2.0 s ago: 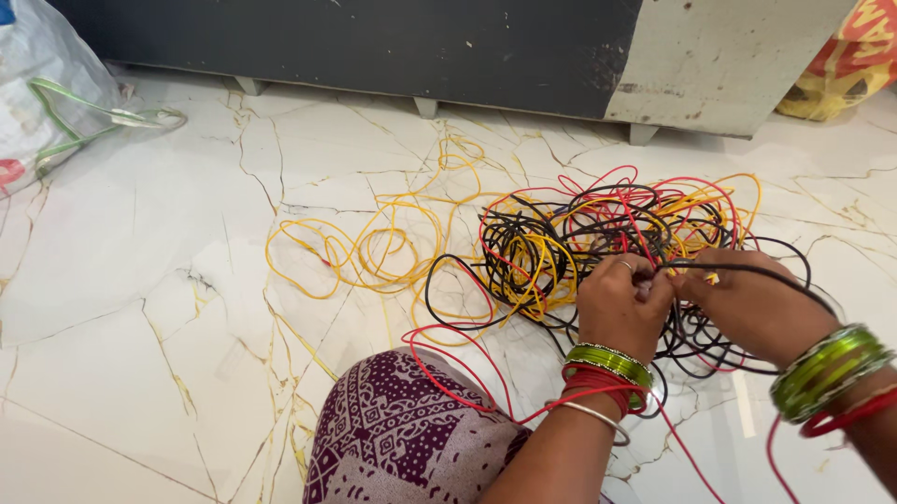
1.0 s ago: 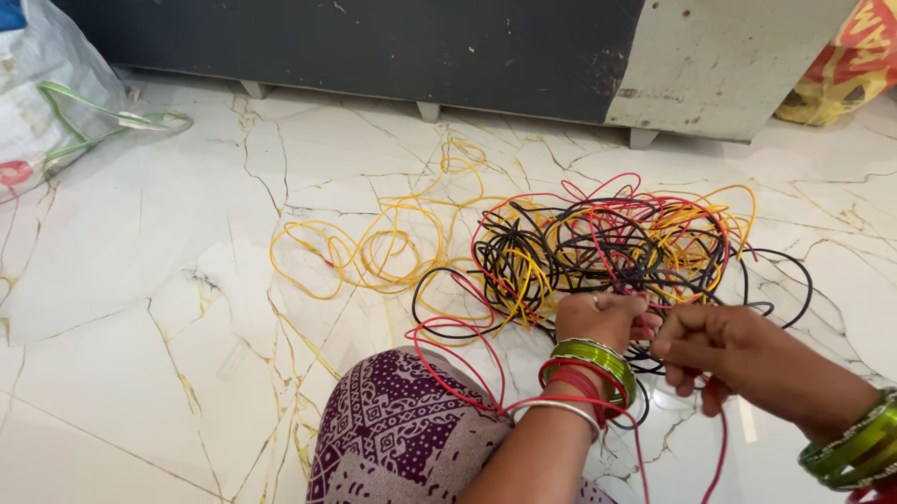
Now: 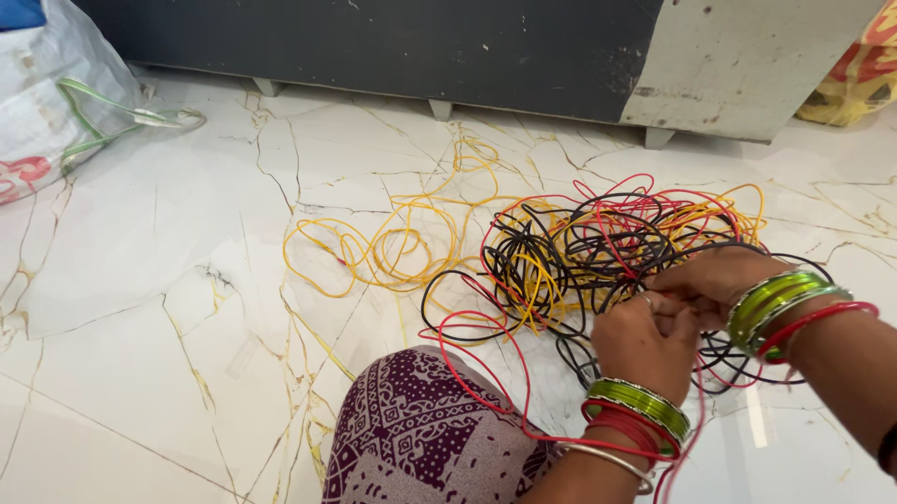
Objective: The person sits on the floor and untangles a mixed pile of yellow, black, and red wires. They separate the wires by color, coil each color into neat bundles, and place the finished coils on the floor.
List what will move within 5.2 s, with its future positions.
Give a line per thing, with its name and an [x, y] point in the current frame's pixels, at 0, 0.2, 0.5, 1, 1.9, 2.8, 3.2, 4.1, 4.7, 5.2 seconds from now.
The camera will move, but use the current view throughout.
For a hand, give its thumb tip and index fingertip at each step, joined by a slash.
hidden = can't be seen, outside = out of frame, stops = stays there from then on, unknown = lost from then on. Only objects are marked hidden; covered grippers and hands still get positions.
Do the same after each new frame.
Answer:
tangled bunch of black, yellow and red wires: [617, 259] [615, 259] [622, 262] [664, 284] [662, 296] [669, 302] [667, 297] [648, 306] [661, 332] [704, 352]
long red wire: [659, 291] [660, 279] [664, 255] [703, 246] [686, 255] [693, 252] [686, 246] [683, 256] [694, 334] [748, 303]
left hand: [687, 309]/[680, 317] [655, 302]/[654, 303] [655, 301]/[612, 254] [660, 242]/[658, 215] [675, 270]/[662, 246] [679, 268]/[686, 239] [656, 259]/[653, 237] [623, 269]/[617, 243] [719, 250]/[705, 238] [775, 216]/[775, 182]
right hand: [652, 282]/[660, 299] [676, 278]/[672, 291] [685, 267]/[702, 284] [751, 235]/[751, 261] [744, 242]/[720, 246] [742, 253]/[722, 247] [752, 263]/[723, 260] [771, 296]/[747, 285] [680, 411]/[670, 359] [802, 243]/[780, 301]

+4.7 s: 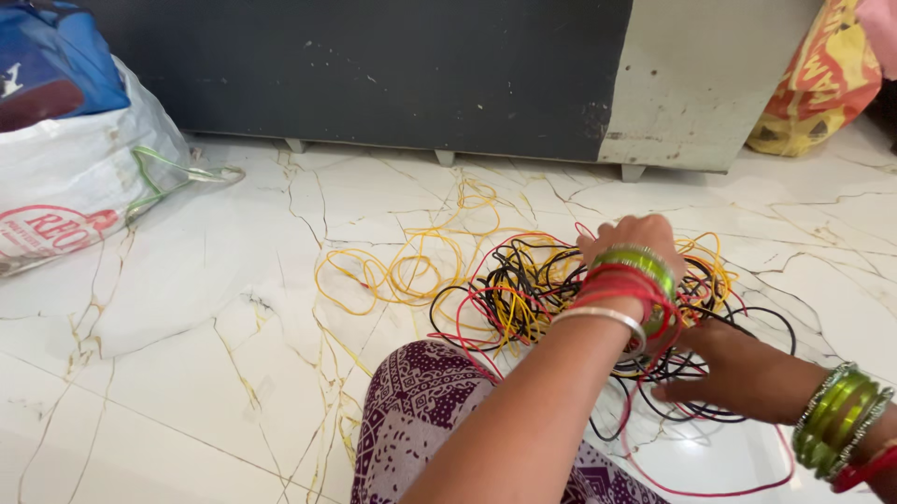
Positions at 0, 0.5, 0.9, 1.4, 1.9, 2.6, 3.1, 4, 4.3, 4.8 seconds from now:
tangled bunch of black, yellow and red wires: [610, 311] [651, 330] [658, 321] stops
long red wire: [659, 329] [695, 298] [801, 263] [753, 153] [795, 133] [761, 166] [729, 205] [745, 198] [769, 174] [787, 192]
left hand: [667, 258]/[658, 250] [712, 230]/[711, 204] [732, 245]/[702, 249] [683, 173]/[698, 193] [704, 150]/[698, 181] [705, 177]/[699, 192] [627, 202]/[636, 212] [701, 196]/[696, 196] [742, 159]/[736, 163] [666, 199]/[654, 209]
right hand: [654, 396]/[645, 355] [714, 244]/[708, 290] [778, 213]/[801, 257] [841, 187]/[837, 205] outside/[875, 138] [785, 169]/[784, 150] [811, 196]/[812, 190] [732, 216]/[749, 136] [746, 177]/[736, 190] [792, 183]/[776, 166]

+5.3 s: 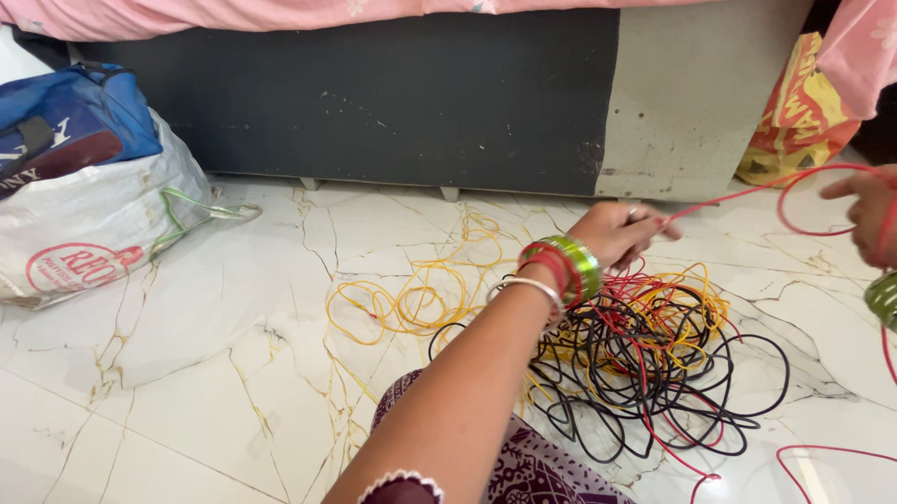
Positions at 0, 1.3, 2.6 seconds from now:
left hand: [659, 224]/[673, 239] [626, 258]/[631, 273] [619, 230]/[627, 246]
right hand: [817, 191]/[836, 212] [827, 145]/[777, 154] [787, 167]/[762, 197]

